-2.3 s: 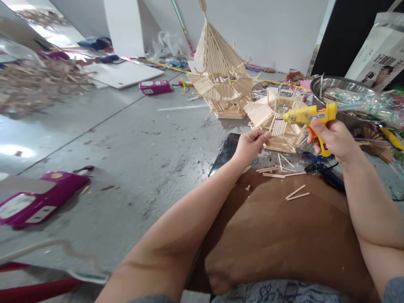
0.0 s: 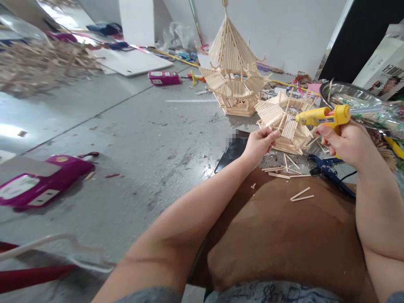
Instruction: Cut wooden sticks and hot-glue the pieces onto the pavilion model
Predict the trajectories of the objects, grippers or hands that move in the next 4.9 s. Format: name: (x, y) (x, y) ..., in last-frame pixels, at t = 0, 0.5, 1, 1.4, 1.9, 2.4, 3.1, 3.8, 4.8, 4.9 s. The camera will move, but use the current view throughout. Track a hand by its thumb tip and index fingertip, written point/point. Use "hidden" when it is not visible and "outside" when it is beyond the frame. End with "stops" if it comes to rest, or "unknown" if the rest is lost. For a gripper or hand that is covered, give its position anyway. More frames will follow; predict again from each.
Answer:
yellow hot glue gun: (326, 118) (323, 117) (321, 115) (315, 115) (314, 116) (314, 116) (321, 114) (318, 116) stops

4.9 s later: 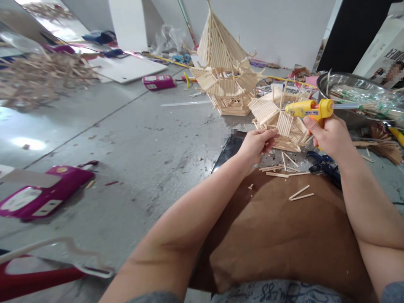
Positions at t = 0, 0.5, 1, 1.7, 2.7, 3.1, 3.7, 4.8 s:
yellow hot glue gun: (312, 110) (312, 111) (327, 105) (366, 95) (367, 94) (363, 96) (327, 108) (324, 107)
short wooden stick: hidden hidden hidden hidden (290, 142) (288, 136) (292, 135) (291, 130)
left hand: (278, 129)/(277, 137) (274, 127)/(277, 137) (268, 134)/(264, 146) (268, 171)/(271, 169) (288, 155)/(288, 152) (288, 138)/(286, 142) (294, 145)/(290, 148) (290, 138)/(290, 143)
right hand: (305, 118)/(306, 123) (305, 119)/(306, 124) (317, 114)/(317, 124) (360, 104)/(350, 120) (361, 102)/(350, 119) (358, 103)/(348, 117) (331, 105)/(313, 116) (329, 106)/(313, 121)

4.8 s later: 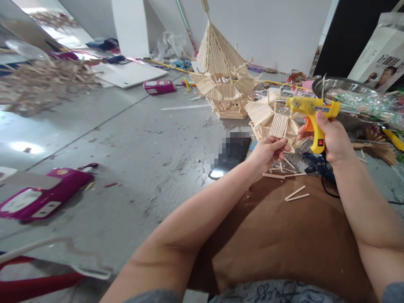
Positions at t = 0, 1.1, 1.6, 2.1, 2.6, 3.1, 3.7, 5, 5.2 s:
yellow hot glue gun: (316, 110) (323, 108) (330, 104) (331, 107) (326, 113) (323, 116) (322, 116) (381, 168) (383, 170)
short wooden stick: (287, 132) (286, 131) (287, 131) (286, 131) (287, 131) (287, 130) (286, 130) (297, 155) (294, 155)
left hand: (286, 140)/(285, 145) (286, 141)/(284, 145) (286, 140)/(283, 144) (286, 140)/(283, 144) (287, 140)/(281, 145) (287, 140)/(282, 145) (288, 139)/(281, 144) (292, 165)/(287, 167) (290, 166)/(286, 168)
right hand: (320, 110)/(306, 123) (322, 108)/(310, 118) (330, 106)/(318, 116) (326, 111)/(320, 120) (320, 117)/(318, 125) (317, 120)/(318, 127) (316, 123)/(315, 127) (382, 166)/(379, 170) (385, 166)/(381, 172)

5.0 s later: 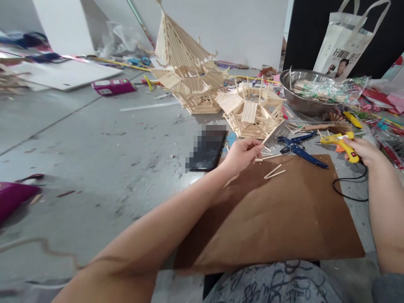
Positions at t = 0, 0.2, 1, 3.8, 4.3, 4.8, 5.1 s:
short wooden stick: hidden hidden hidden (258, 110) (259, 112) (259, 112) (270, 125)
left hand: (264, 147)/(261, 151) (263, 148)/(261, 152) (264, 153)/(262, 156) (259, 160)/(258, 163) (259, 160)/(259, 163) (258, 160)/(259, 163) (255, 155)/(256, 158)
right hand: (342, 140)/(341, 144) (345, 141)/(343, 147) (351, 134)/(355, 141) (258, 120)/(258, 113) (259, 117)/(264, 119) (259, 115)/(263, 118) (272, 125)/(275, 130)

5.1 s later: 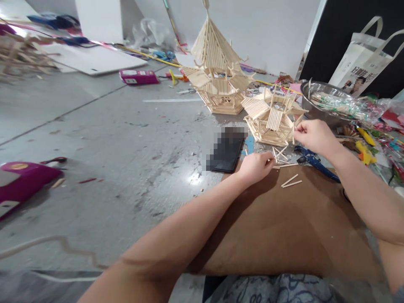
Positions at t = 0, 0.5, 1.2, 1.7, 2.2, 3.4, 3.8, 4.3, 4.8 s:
short wooden stick: hidden (277, 144) (282, 149) (275, 154) hidden hidden hidden hidden hidden
short wooden stick: (294, 135) (306, 144) (314, 141) hidden hidden hidden hidden hidden hidden
short wooden stick: hidden hidden hidden hidden (301, 119) (285, 122) stops
left hand: (273, 161)/(273, 164) (271, 152)/(270, 156) (275, 158)/(274, 158) (273, 160)/(270, 162) (276, 162)/(272, 165) stops
right hand: (295, 134)/(297, 139) (307, 146)/(306, 149) (320, 144)/(320, 144) (305, 140)/(307, 138) (301, 119)/(307, 122) (285, 122)/(288, 120) stops

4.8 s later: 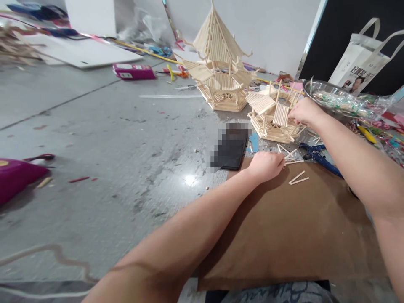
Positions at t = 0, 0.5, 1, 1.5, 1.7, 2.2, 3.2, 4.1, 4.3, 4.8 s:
short wooden stick: (288, 116) (288, 116) (292, 130) (297, 145) (296, 147) (295, 145) (287, 120) stops
left hand: (283, 161)/(279, 165) (283, 161)/(279, 164) (277, 155)/(273, 158) (273, 155)/(270, 158) (271, 156)/(269, 155) (296, 155)/(294, 161) (288, 125)/(283, 133) stops

